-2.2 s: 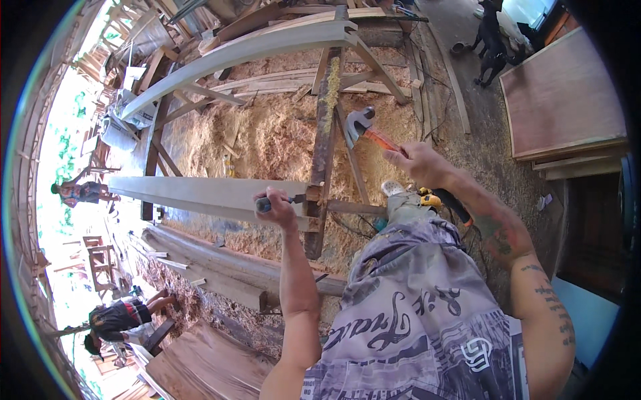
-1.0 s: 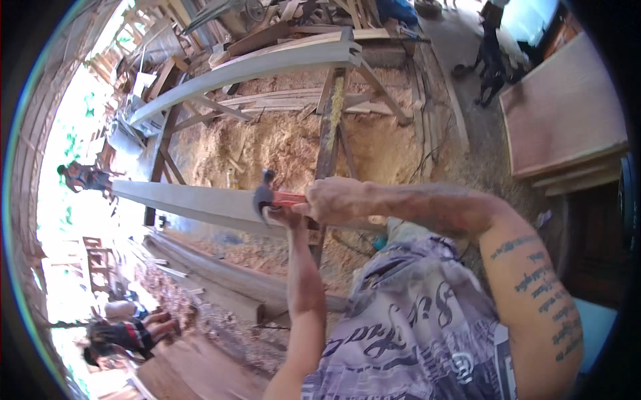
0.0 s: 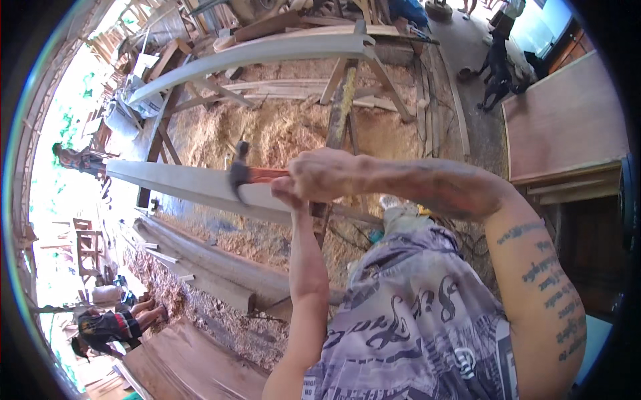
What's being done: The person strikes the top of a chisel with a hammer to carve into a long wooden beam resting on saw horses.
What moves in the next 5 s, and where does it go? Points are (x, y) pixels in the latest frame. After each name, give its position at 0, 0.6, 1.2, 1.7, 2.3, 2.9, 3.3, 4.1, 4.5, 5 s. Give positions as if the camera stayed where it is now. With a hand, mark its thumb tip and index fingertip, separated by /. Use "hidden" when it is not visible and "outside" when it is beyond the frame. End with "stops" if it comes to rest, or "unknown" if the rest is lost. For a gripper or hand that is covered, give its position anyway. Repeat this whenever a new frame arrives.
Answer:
claw hammer with orange and black handle: (270, 176) (224, 176) (421, 175) (484, 249) (497, 198) (489, 178) (458, 103) (356, 42) (353, 45) (364, 47)
chisel with blue handle: hidden hidden (282, 191) (328, 189) (317, 200) (348, 158) (312, 83) (358, 69) stops
long grey wooden beam with notched end: (234, 57) (234, 57) (234, 57) (234, 57) (234, 57) (234, 57) (234, 57) (234, 57) (287, 67) (291, 59)
left hand: (290, 170)/(283, 170) (283, 173)/(288, 170) (271, 175)/(277, 182) (338, 183)/(331, 180) (328, 197)/(320, 199) (355, 154)/(347, 159) (318, 78)/(311, 82) (372, 64)/(342, 73) stops
right hand: (276, 189)/(303, 191) (250, 195)/(278, 188) (420, 176)/(427, 186) (480, 248)/(489, 256) (490, 195)/(497, 208) (487, 181)/(498, 188) (458, 110)/(467, 111) (374, 46)/(359, 39) (373, 45)/(355, 43) (373, 46)/(363, 40)

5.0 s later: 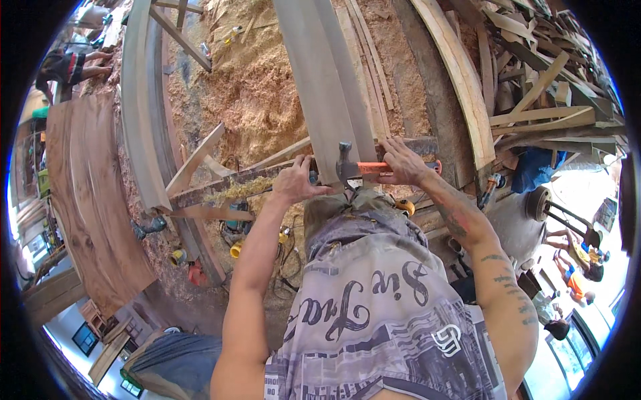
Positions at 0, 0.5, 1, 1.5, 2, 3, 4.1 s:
claw hammer with orange and black handle: (375, 167) (373, 164) (372, 157) (376, 146) (379, 149) (382, 145) (453, 201)
chisel with blue handle: (314, 177) (311, 170) (307, 162) (305, 171) (308, 178) (302, 166) (371, 190)
long grey wooden beam with notched end: (319, 60) (317, 59) (322, 69) (247, 58) stops
left hand: (331, 194)/(307, 156) (329, 190)/(307, 160) (323, 180)/(311, 157) (324, 174)/(304, 157) (322, 173)/(307, 159) (320, 166)/(303, 164) (400, 187)/(387, 190)
right hand: (379, 181)/(390, 162) (377, 178)/(388, 159) (372, 169)/(387, 156) (374, 164)/(380, 147) (372, 170)/(383, 152) (374, 156)/(384, 149) (441, 204)/(446, 211)

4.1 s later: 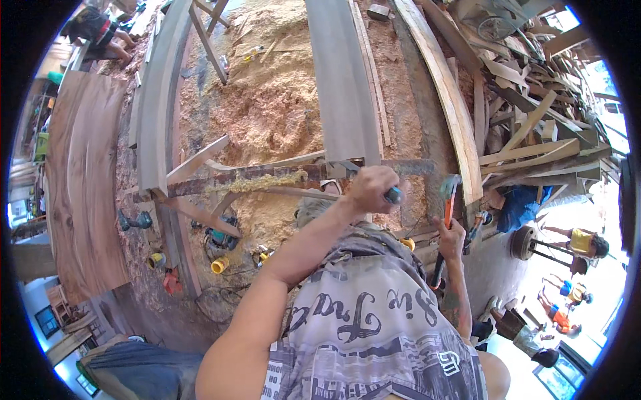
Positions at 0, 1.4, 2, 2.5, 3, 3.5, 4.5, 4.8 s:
claw hammer with orange and black handle: (448, 215) (385, 171) (394, 180) (384, 174) (476, 166) (533, 140) (436, 180) (453, 205)
chisel with blue handle: (379, 187) hidden hidden (358, 150) (370, 139) (366, 135) (338, 129) (329, 142)
left hand: (405, 186)/(393, 187) (378, 130)/(369, 136) (377, 140)/(370, 142) (384, 147)/(377, 148) (379, 142)/(372, 143) (374, 136)/(369, 137) (349, 103)/(343, 111) (347, 130)/(342, 138)
right hand: (437, 217)/(440, 226) (405, 177)/(408, 168) (403, 184)/(397, 162) (406, 179)/(401, 157) (456, 161)/(462, 160) (455, 148)/(457, 142) (432, 196)/(434, 194) (444, 215)/(447, 215)

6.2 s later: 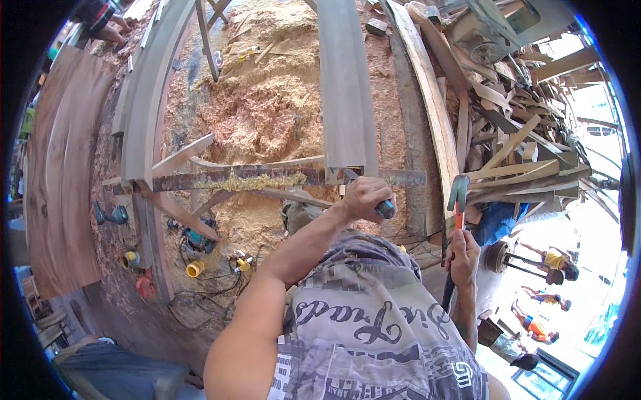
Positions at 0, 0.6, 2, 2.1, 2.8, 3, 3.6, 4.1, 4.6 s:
claw hammer with orange and black handle: (459, 224) (516, 254) (458, 218) (418, 179) (460, 132) (428, 141) (484, 81) (480, 62) (464, 67)
chisel with blue handle: (375, 198) (380, 188) (381, 160) (378, 154) (353, 140) (355, 137) (344, 134) stops
left hand: (388, 203)/(388, 199) (392, 187)/(387, 185) (396, 164)/(390, 162) (393, 161)/(387, 158) (367, 141)/(362, 144) (367, 138)/(362, 140) (358, 135)/(354, 138) stops
right hand: (457, 231)/(450, 240) (497, 259)/(486, 242) (458, 204)/(451, 203) (419, 189)/(423, 194) (470, 147)/(445, 147) (430, 153)/(420, 165) (475, 116)/(453, 133) (459, 112)/(444, 132) (455, 110)/(430, 119)

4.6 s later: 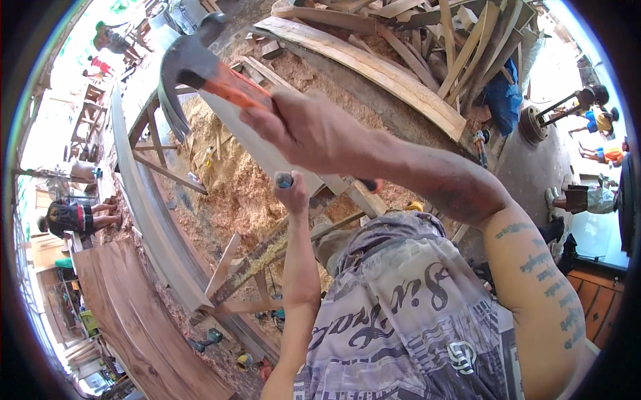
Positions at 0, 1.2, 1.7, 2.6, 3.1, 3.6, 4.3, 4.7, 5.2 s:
claw hammer with orange and black handle: (243, 92) (366, 158) (373, 158) (311, 191) (311, 179) (317, 186) (310, 89) (310, 180) (374, 160)
chisel with blue handle: (284, 181) (271, 207) (286, 194) (285, 194) (287, 186) (297, 189) (294, 182) (289, 187) (268, 183)
left hand: (295, 171)/(293, 177) (273, 189)/(276, 198) (290, 182)/(291, 190) (296, 178)/(296, 185) (299, 173)/(295, 177) (306, 178)/(300, 177) (297, 176)/(296, 182) (300, 178)/(297, 180) (273, 164)/(277, 175)
right hand: (259, 139)/(280, 142) (372, 164)/(386, 176) (381, 151)/(382, 170) (326, 184)/(329, 181) (326, 179)/(336, 174) (332, 192)/(345, 185) (291, 118)/(319, 127) (320, 187)/(338, 189) (379, 168)/(398, 182)

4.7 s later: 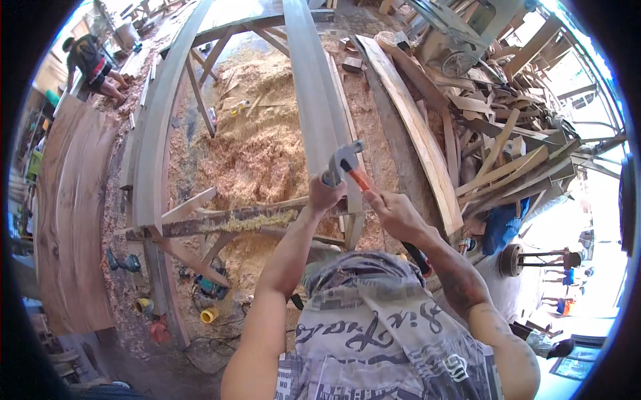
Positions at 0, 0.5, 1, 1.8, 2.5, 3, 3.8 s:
claw hammer with orange and black handle: (363, 184) (413, 205) (420, 211) (461, 201) (518, 200) (469, 185) (391, 194)
chisel with blue handle: (327, 179) (318, 163) (358, 222) (357, 206) (364, 200) (357, 194) (345, 185)
left hand: (342, 178)/(337, 179) (334, 152)/(330, 161) (370, 224)/(368, 220) (367, 203)/(360, 203) (370, 197)/(361, 198) (365, 190)/(358, 195) (356, 177)/(349, 181)
right hand: (371, 194)/(375, 207) (416, 212)/(417, 233) (423, 218)/(424, 238) (469, 194)/(457, 212) (531, 206)/(497, 203) (464, 198)/(453, 212) (396, 206)/(403, 210)

